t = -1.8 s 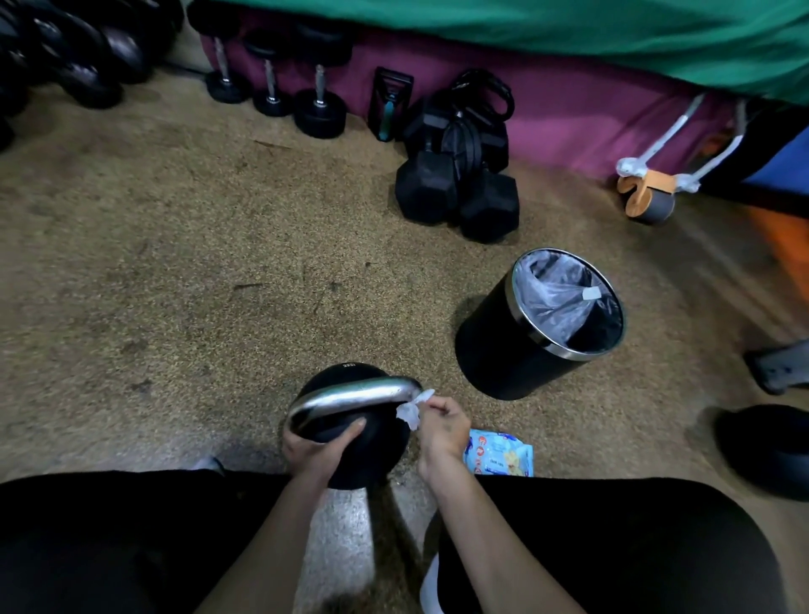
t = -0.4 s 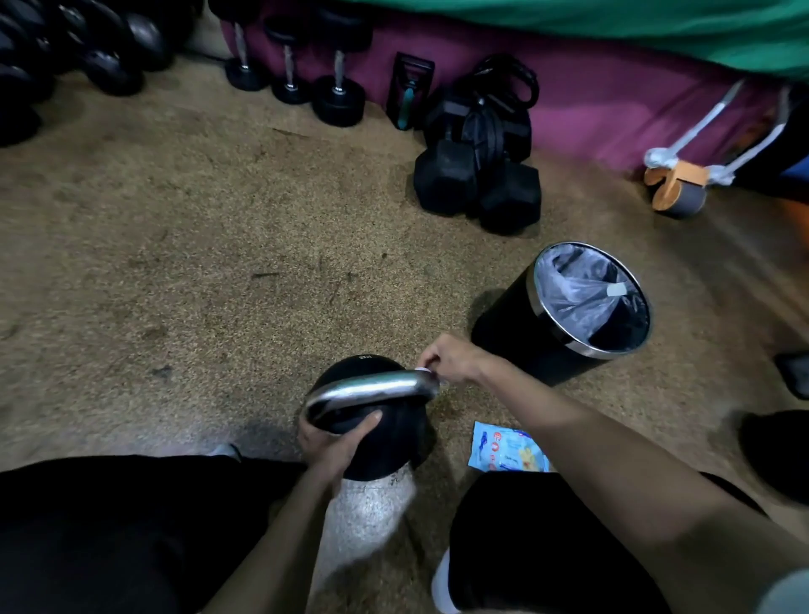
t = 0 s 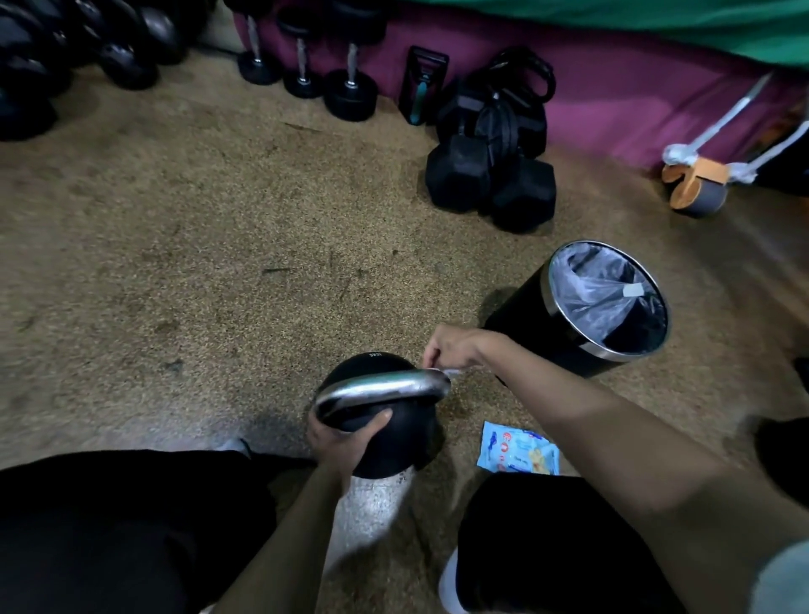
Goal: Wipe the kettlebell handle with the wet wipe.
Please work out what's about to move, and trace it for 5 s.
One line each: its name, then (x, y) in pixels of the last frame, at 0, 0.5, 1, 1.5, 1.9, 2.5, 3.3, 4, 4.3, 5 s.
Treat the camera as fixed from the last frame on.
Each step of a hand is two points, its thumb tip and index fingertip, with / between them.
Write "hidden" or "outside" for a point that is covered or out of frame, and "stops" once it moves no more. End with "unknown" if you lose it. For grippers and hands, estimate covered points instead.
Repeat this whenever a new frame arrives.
white wet wipe: (450, 372) (446, 373) (443, 373) (438, 374) (443, 377) (448, 395) (444, 399) (443, 391) (442, 393) (444, 379)
right hand: (443, 364)/(424, 375) (440, 363)/(420, 375) (447, 367)/(424, 371) (447, 365)/(432, 365) (452, 370)/(441, 366) (455, 387)/(450, 388) (453, 395)/(450, 395) (453, 382)/(449, 388) (451, 383)/(446, 379) (449, 368)/(439, 371)

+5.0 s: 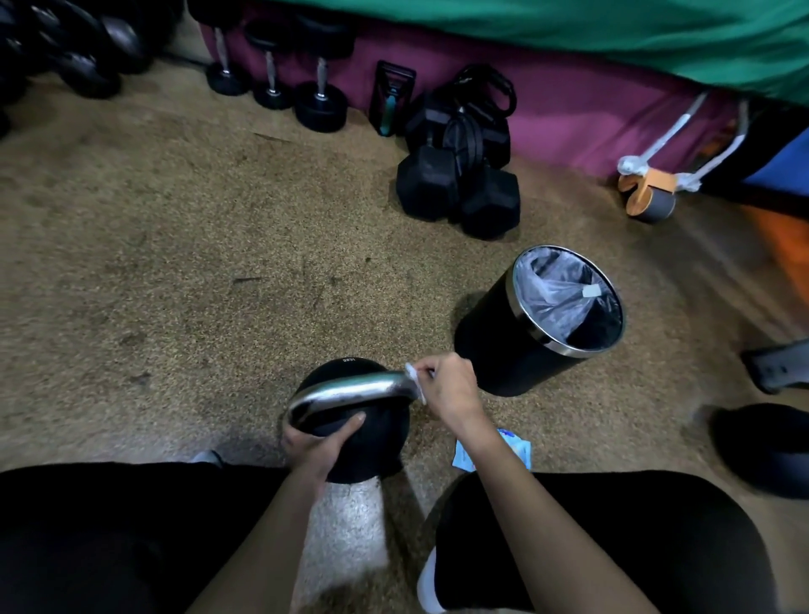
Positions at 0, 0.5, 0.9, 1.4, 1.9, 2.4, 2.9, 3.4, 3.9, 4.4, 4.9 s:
white wet wipe: (415, 380) (411, 375) (420, 373) (416, 368) (416, 372) (414, 374) (414, 378) (413, 384) (416, 399) (401, 412) (398, 409)
right hand: (419, 369)/(410, 372) (416, 361)/(404, 364) (423, 362)/(406, 364) (418, 357)/(400, 366) (414, 364)/(400, 367) (416, 362)/(404, 365) (422, 368)/(411, 369) (418, 382)/(411, 378) (424, 399)/(417, 397) (410, 403)/(412, 403) (406, 399)/(408, 397)

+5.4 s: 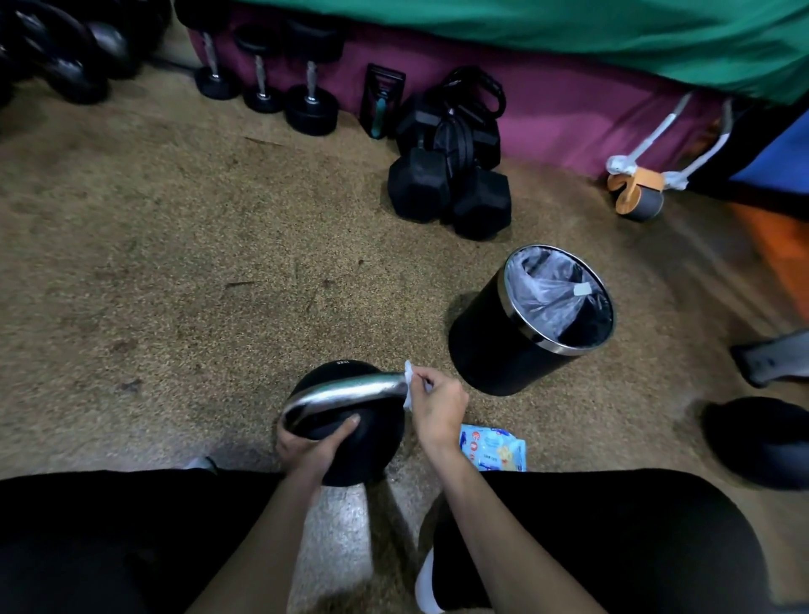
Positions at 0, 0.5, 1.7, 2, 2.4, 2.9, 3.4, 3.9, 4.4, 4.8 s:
white wet wipe: (408, 382) (402, 373) (388, 370) (406, 370) (404, 370) (379, 371) (384, 374) (390, 373) (393, 373) (396, 374)
right hand: (415, 373)/(411, 368) (413, 370)/(400, 372) (394, 365)/(388, 370) (394, 366)/(381, 375) (402, 363)/(383, 370) (385, 364)/(376, 370) (394, 368)/(383, 370) (397, 374)/(388, 377) (403, 376)/(392, 375) (405, 382)/(394, 382)

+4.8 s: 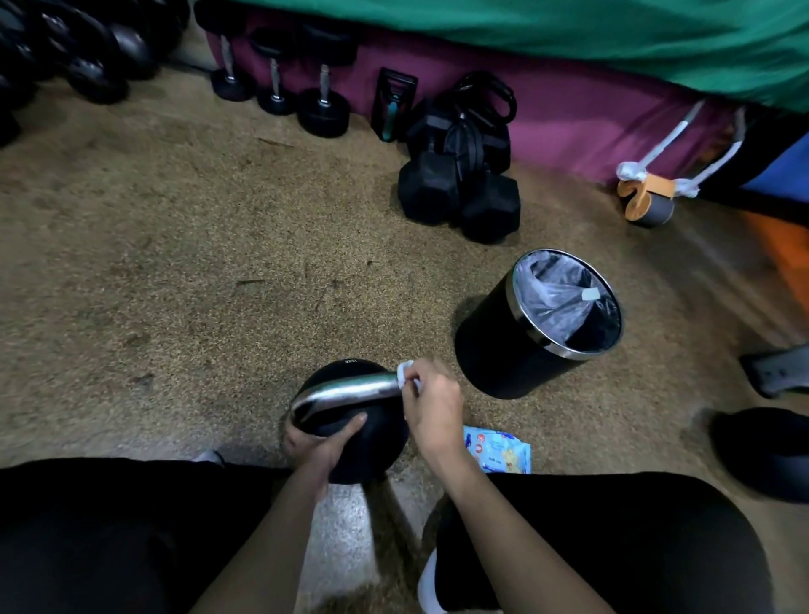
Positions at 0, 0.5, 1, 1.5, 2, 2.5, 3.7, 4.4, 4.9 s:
white wet wipe: (404, 373) (404, 386) (392, 415) (403, 389) (402, 376) (389, 374) stops
right hand: (413, 381)/(402, 381) (408, 395)/(402, 394) (402, 404)/(396, 402) (405, 397)/(397, 389) (409, 382)/(399, 380) (402, 376)/(387, 375) (392, 368)/(375, 378) (398, 368)/(377, 375) (405, 369)/(380, 371)

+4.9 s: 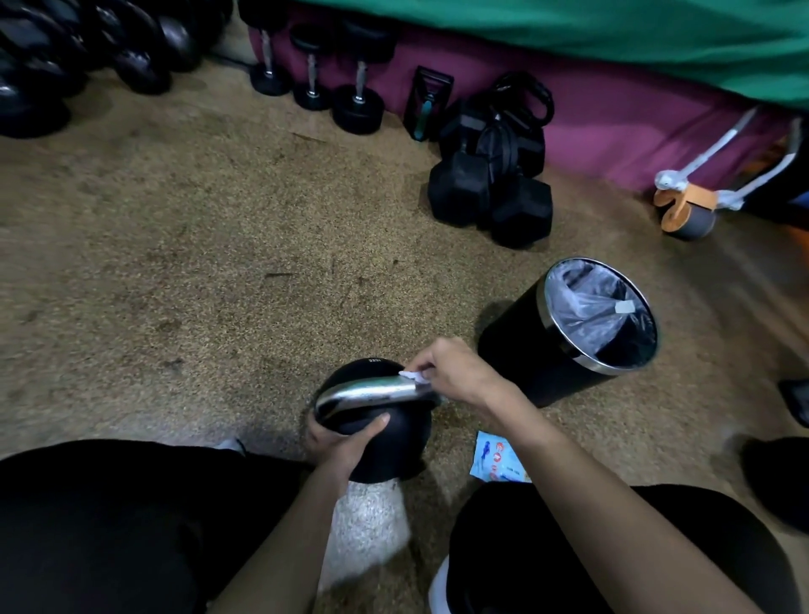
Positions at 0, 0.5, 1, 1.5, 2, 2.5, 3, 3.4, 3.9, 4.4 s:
white wet wipe: (413, 377) (424, 376) (416, 375) (425, 397) (417, 409) (409, 414) (416, 385) (415, 377) stops
right hand: (432, 373)/(406, 373) (437, 383)/(419, 381) (419, 383)/(410, 377) (432, 402)/(424, 398) (424, 410)/(420, 408) (421, 411)/(413, 410) (423, 396)/(413, 392) (424, 381)/(414, 381) (423, 368)/(412, 371) (427, 369)/(413, 368)

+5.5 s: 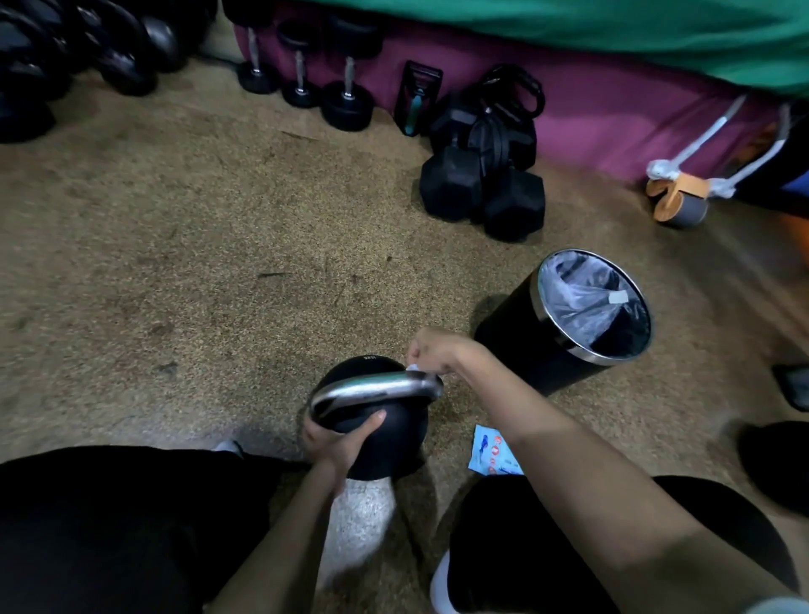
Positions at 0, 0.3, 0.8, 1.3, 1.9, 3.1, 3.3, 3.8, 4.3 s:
white wet wipe: (413, 368) (412, 370) (412, 371) (414, 374) (405, 384) (399, 391) (393, 398) (397, 376) (397, 369)
right hand: (424, 369)/(413, 374) (431, 364)/(403, 372) (414, 370)/(402, 371) (432, 375)/(407, 372) (413, 387)/(401, 385) (411, 397)/(399, 392) (402, 398)/(392, 395) (403, 377)/(396, 380) (418, 369)/(396, 366)

